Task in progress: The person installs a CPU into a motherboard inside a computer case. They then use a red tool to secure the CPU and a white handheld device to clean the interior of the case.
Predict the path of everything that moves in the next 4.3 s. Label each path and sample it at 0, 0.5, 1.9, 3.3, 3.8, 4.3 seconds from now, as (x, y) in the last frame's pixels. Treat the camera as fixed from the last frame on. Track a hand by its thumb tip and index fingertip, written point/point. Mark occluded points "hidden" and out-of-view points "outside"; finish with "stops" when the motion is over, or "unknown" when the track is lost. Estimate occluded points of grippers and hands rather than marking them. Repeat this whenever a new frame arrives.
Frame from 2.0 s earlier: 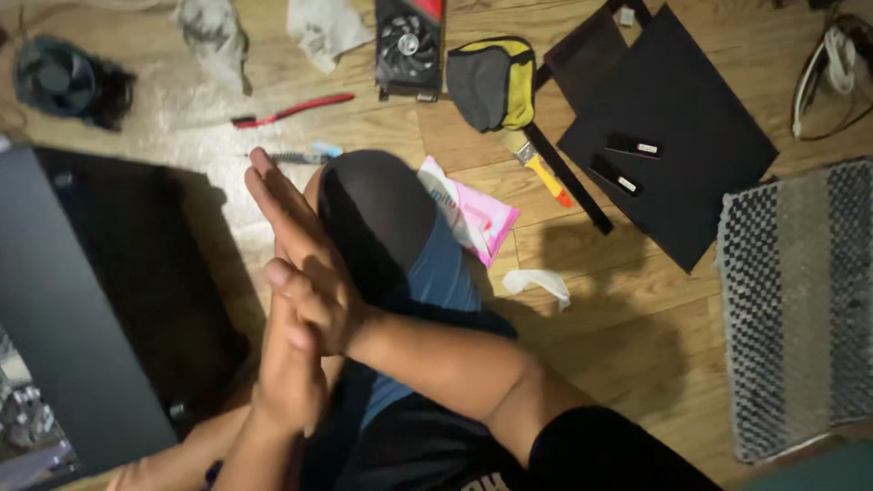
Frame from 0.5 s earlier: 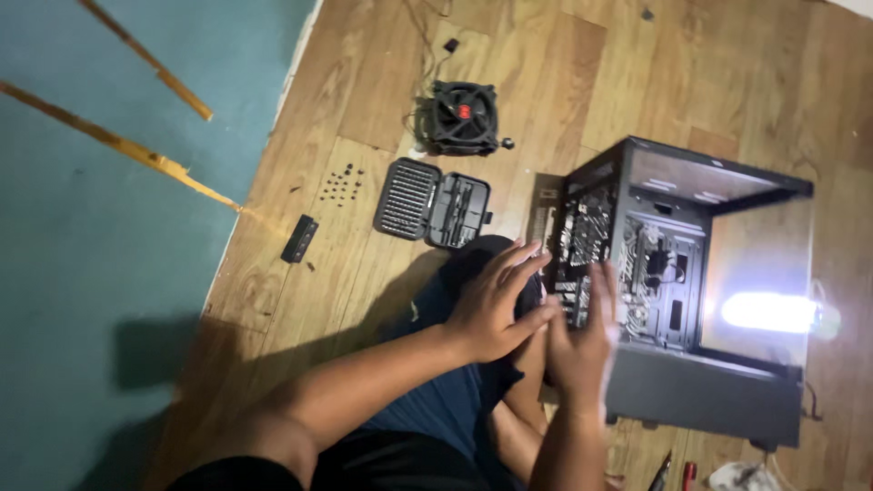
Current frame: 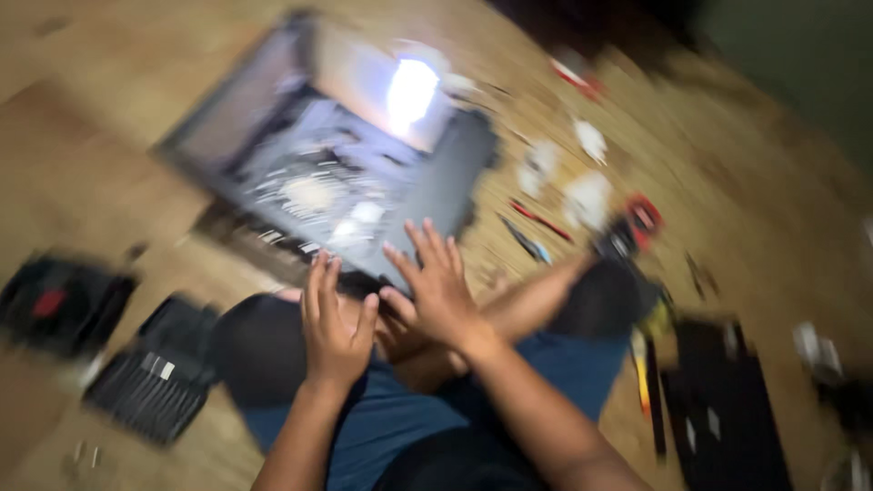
white handheld air blower: hidden (534, 132) (455, 48) outside (459, 38) (327, 77)
left hand: (374, 301)/(338, 264) (574, 326)/(574, 276) (531, 179)/(503, 137) (405, 217)/(379, 184) (392, 209)/(365, 178) (336, 211)/(299, 185)
right hand: (390, 300)/(391, 251) (591, 309)/(622, 279) (458, 84)/(454, 68) (528, 32)/(525, 21) (491, 64)/(456, 79) (345, 120)/(350, 115)

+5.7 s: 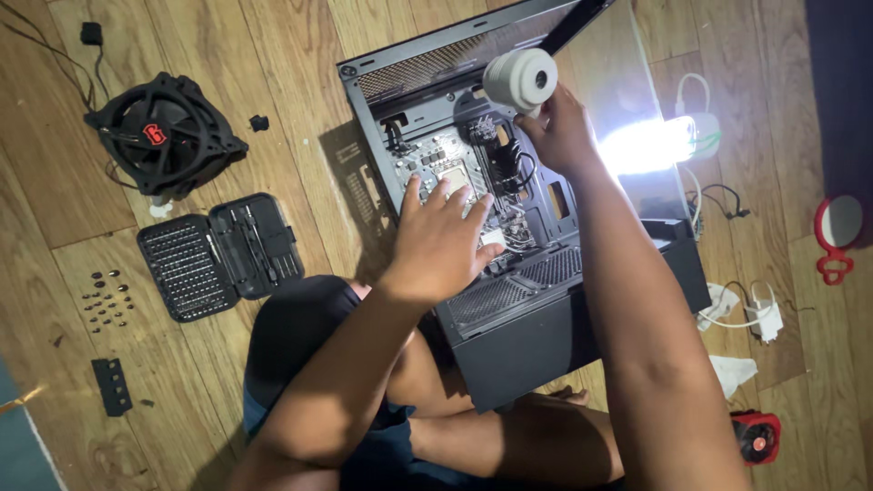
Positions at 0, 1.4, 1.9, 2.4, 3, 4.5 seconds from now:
white handheld air blower: (520, 82) (460, 102) (444, 101) (449, 118) (456, 171) hidden
left hand: (499, 250)/(487, 195) (503, 254)/(479, 205) (503, 276)/(468, 255) (439, 173)/(426, 149) (410, 150)/(404, 122) (671, 348)/(660, 315)
right hand: (516, 123)/(528, 91) (473, 136)/(474, 100) (464, 137)/(462, 99) (473, 158)/(467, 125) (480, 202)/(474, 176) (638, 403)/(656, 370)

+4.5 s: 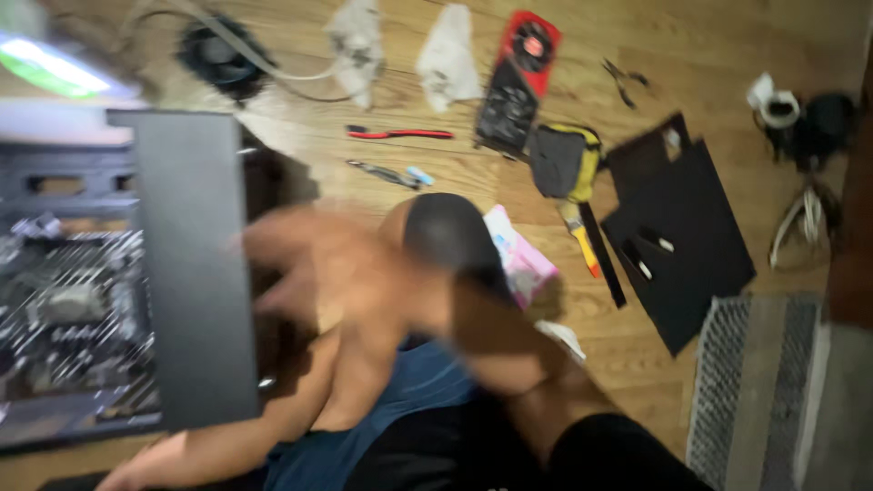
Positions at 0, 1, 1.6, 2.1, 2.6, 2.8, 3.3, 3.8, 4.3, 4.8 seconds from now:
white handheld air blower: hidden (513, 221) (3, 280) outside outside outside outside outside outside outside
yellow paintbrush with red-tipped handle: (580, 239) (566, 235) outside outside outside outside outside outside outside outside
left hand: (261, 229)/(240, 206) (499, 267)/(478, 211) (31, 317)/outside outside outside outside outside outside outside outside
right hand: (323, 284)/(306, 240) (562, 252)/(572, 231) (15, 109)/outside outside outside outside outside outside (4, 260)/(2, 237) (37, 262)/(32, 247)

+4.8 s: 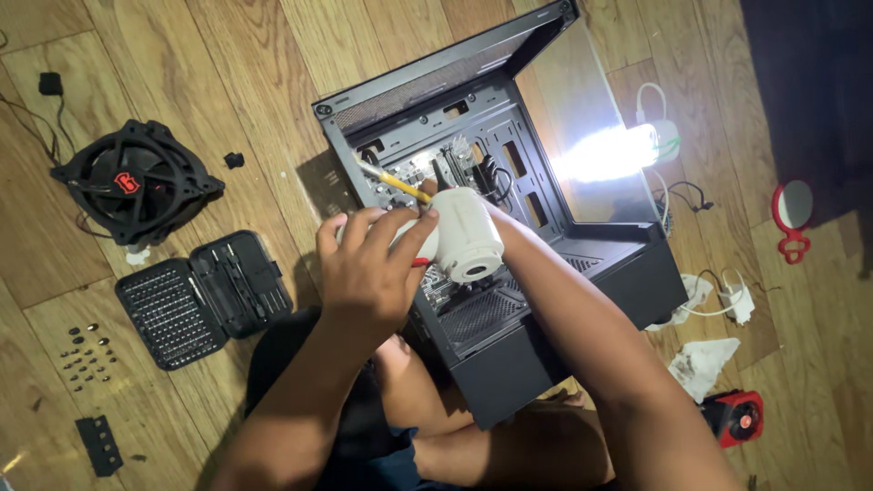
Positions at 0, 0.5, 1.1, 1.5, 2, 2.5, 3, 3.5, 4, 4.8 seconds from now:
white handheld air blower: (461, 235) (506, 202) (514, 209) (524, 235) (521, 223) (524, 208) (511, 186) (517, 204) (524, 212) (540, 207)
yellow paintbrush with red-tipped handle: (391, 181) (527, 82) (515, 106) (523, 94) (513, 101) (510, 93) (530, 105) (557, 212) hidden hidden
left hand: (425, 264)/(432, 214) (466, 232)/(479, 186) (473, 232)/(490, 188) (477, 237)/(503, 205) (484, 237)/(500, 192) (484, 234)/(491, 182) (488, 225)/(480, 166) (492, 241)/(487, 185) (491, 248)/(485, 192) (539, 236)/(512, 216)
right hand: (437, 202)/(441, 190) (519, 112)/(516, 124) (508, 125)/(513, 141) (517, 124)/(516, 140) (509, 132)/(525, 129) (531, 112)/(532, 103) (566, 129)/(564, 131) (577, 194)/(578, 194) (566, 227)/(568, 222) (588, 180)/(599, 183)

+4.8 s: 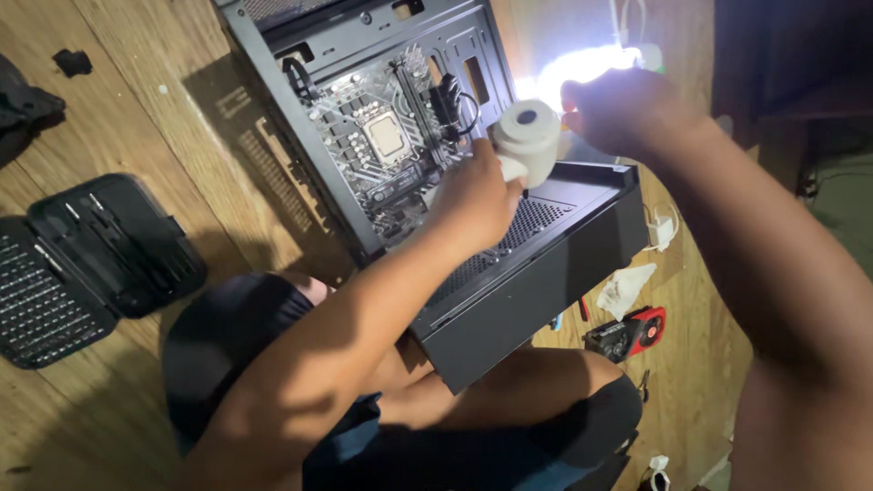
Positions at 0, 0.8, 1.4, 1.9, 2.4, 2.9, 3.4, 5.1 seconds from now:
white handheld air blower: (524, 142) (511, 126) (512, 131) (492, 80) (493, 113) (490, 139) (475, 116) hidden
yellow paintbrush with red-tipped handle: hidden (573, 179) (584, 183) (521, 151) (466, 233) (458, 228) (447, 210) (445, 83)
left hand: (520, 177)/(489, 150) (515, 165)/(482, 149) (512, 172)/(479, 152) (481, 141)/(447, 107) (477, 162)/(444, 125) (462, 184)/(439, 145) (444, 158)/(424, 114) unknown
right hand: (575, 110)/(583, 114) (594, 178)/(588, 172) (609, 174)/(592, 171) (546, 168)/(539, 154) (507, 248)/(493, 234) (481, 269)/(472, 251) (459, 250)/(452, 238) (442, 112)/(439, 94)

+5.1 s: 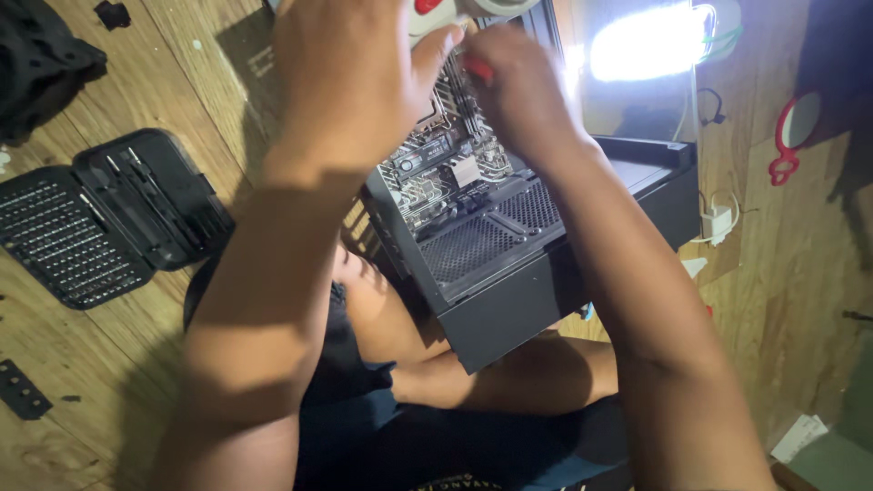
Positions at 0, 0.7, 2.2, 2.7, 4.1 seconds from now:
white handheld air blower: hidden outside outside outside (527, 32)
yellow paintbrush with red-tipped handle: (467, 38) outside outside (360, 31) (577, 79)
right hand: (462, 71)/(459, 51) outside outside (352, 22)/(357, 22) (620, 80)/(617, 62)

